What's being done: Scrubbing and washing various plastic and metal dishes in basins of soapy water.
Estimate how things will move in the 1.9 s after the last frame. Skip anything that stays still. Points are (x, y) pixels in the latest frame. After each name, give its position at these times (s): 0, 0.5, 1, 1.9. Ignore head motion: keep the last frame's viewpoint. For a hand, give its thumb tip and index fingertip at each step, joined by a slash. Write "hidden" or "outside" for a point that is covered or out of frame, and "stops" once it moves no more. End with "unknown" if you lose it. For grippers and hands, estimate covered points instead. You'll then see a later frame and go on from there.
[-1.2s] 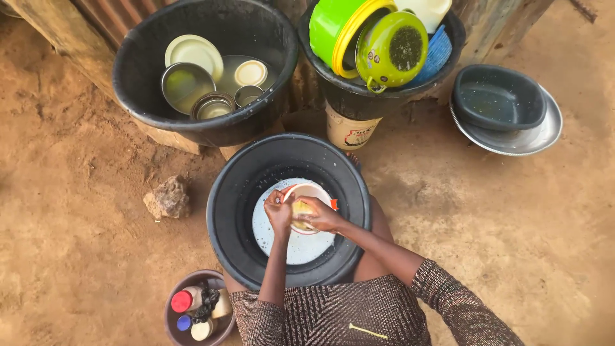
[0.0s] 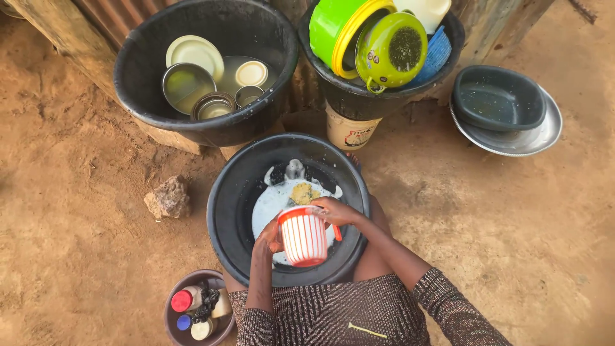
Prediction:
red and white striped plastic cup: (304, 236) (306, 203) outside outside
right hand: (306, 213)/(309, 217) (328, 193)/(320, 198) outside (368, 16)/(366, 18)

